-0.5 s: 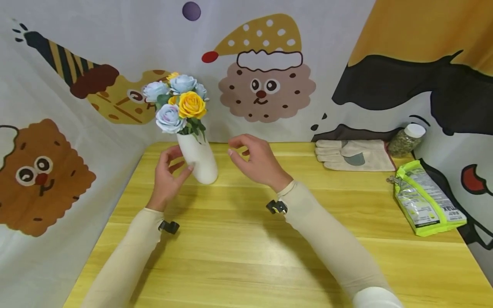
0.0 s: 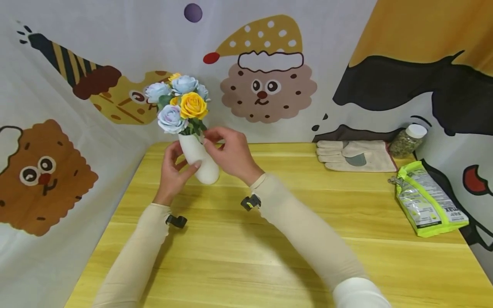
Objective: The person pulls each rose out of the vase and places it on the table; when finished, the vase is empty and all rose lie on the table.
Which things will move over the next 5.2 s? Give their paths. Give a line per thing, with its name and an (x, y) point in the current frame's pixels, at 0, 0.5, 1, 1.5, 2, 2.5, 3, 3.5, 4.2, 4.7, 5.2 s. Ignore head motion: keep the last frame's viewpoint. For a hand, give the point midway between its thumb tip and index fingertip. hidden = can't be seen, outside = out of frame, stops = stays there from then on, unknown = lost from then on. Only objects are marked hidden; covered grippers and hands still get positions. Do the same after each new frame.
yellow rose: (193, 106) (192, 105) (189, 106) (177, 111) (171, 114) (199, 101) (247, 93) (297, 97) (274, 110) (256, 133) (244, 154)
right hand: (204, 138) (196, 131) (192, 129) (186, 129) (183, 130) (195, 123) (223, 109) (255, 111) (257, 139) (251, 161) (243, 180)

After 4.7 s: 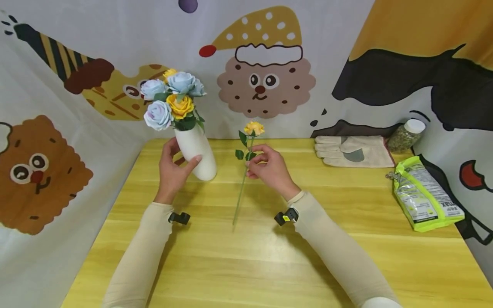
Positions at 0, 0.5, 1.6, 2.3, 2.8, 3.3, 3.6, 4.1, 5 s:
yellow rose: (254, 129) (242, 150) (238, 166) stops
right hand: (248, 157) (241, 176) (238, 188) (235, 170) (218, 148) (213, 120) (208, 109) (196, 108) (198, 101)

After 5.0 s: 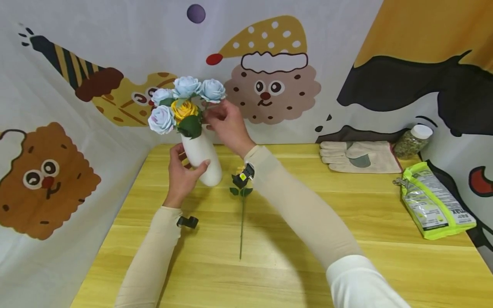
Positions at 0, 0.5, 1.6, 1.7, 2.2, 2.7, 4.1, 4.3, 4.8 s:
light blue rose: (213, 90) (228, 72) (307, 80) (312, 82) (307, 97) (283, 123) (259, 171) stops
right hand: (204, 108) (217, 94) (282, 86) (287, 88) (286, 113) (274, 141) (258, 188) (259, 188) (256, 180)

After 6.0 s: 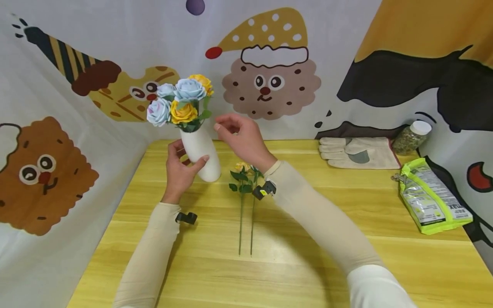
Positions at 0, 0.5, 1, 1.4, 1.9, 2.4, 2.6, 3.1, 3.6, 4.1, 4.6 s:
yellow rose: (203, 83) (203, 83) (203, 83) (216, 77) (242, 71) (269, 76) (273, 81) (285, 69) (318, 84) (304, 106) (285, 133)
right hand: (215, 123) (199, 106) (198, 104) (210, 96) (228, 86) (249, 87) (253, 90) (263, 81) (296, 93) (291, 119) (280, 146)

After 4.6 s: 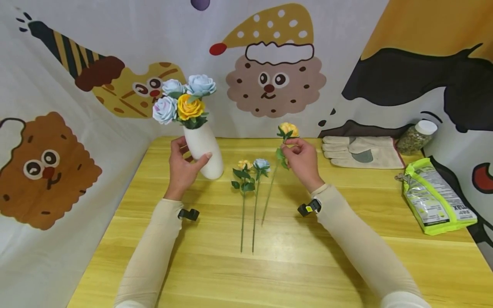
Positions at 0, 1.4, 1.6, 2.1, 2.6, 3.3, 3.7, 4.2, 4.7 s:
yellow rose: (289, 131) (270, 165) stops
right hand: (284, 144) (271, 178) (272, 176) (272, 179) (266, 167) (242, 145) (220, 128) (206, 109) (199, 110)

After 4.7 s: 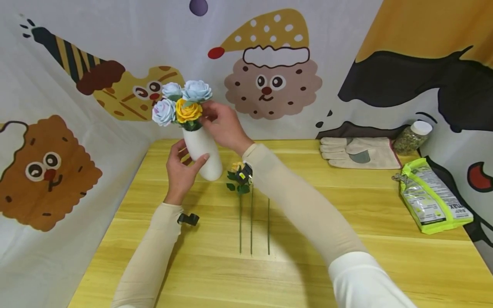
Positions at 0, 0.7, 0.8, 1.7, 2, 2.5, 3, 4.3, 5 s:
light blue rose: (197, 91) (229, 67) (236, 65) (308, 76) (307, 86) (298, 110) (291, 141) (288, 167) (286, 166)
right hand: (197, 112) (214, 93) (219, 90) (278, 94) (284, 107) (290, 131) (292, 161) (292, 185) (291, 166)

